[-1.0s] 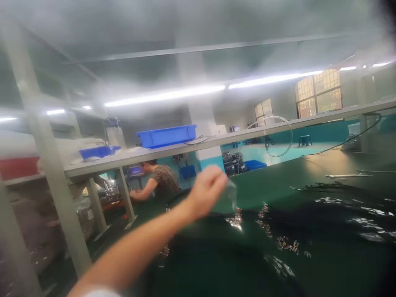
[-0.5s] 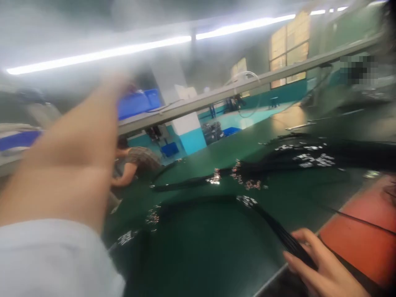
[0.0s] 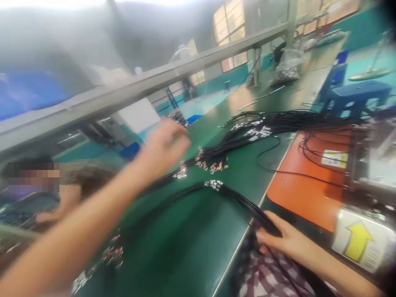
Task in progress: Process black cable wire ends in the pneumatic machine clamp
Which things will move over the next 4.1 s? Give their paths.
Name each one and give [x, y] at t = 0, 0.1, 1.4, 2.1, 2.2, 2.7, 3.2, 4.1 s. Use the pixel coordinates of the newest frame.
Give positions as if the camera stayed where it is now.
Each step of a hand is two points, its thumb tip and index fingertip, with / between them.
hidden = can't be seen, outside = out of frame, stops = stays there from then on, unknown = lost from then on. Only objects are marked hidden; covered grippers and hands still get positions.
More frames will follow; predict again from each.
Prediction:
bundle of black cables: [238, 198] [249, 204] [242, 183] [240, 172] [240, 172] [240, 172] [240, 172] [237, 180]
single black cable with stripped end: hidden hidden hidden [307, 180] [306, 180] [308, 181] [312, 186] hidden
left hand: [195, 149]/[199, 141] [226, 199]/[242, 186] [299, 236]/[307, 241] [309, 179]/[311, 185] [309, 179]/[311, 186] [310, 184]/[306, 190] [313, 188]/[312, 196] [284, 241]/[285, 235]
right hand: [255, 228]/[255, 219] [272, 250]/[268, 238] [313, 281]/[298, 248] [342, 193]/[329, 185] [337, 186]/[324, 177] [330, 183]/[315, 173] [331, 187]/[322, 179] [367, 248]/[352, 237]

